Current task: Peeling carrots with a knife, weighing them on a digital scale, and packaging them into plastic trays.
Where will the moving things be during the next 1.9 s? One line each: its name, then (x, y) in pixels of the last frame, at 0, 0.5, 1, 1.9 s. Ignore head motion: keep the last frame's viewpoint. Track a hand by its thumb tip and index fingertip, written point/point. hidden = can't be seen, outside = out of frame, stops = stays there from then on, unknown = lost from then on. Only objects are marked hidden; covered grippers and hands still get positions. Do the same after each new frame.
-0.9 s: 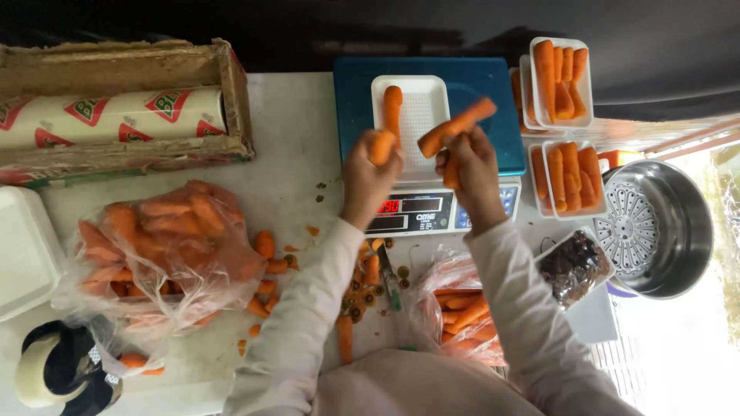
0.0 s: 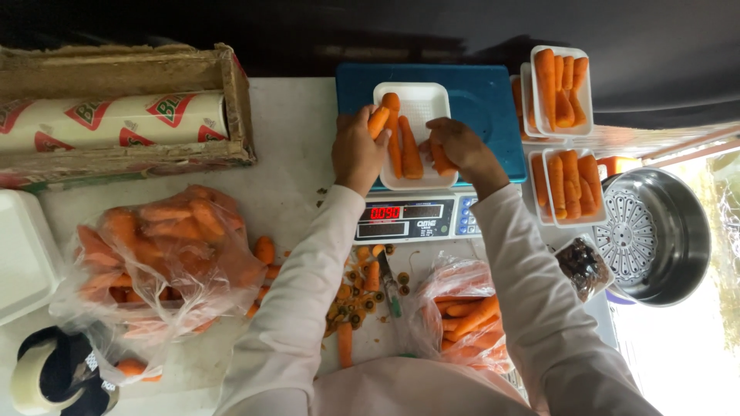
short peeled carrot: (441, 155) (427, 98) (408, 109) (411, 93)
short peeled carrot: (377, 122) (383, 115) (387, 114) (423, 115)
left hand: (388, 132)/(372, 110) (393, 126)/(378, 106) (393, 127)/(382, 107) (425, 122)/(424, 93)
right hand: (435, 135)/(425, 127) (434, 105)/(442, 113) (417, 119)/(417, 112) (437, 133)/(434, 109)

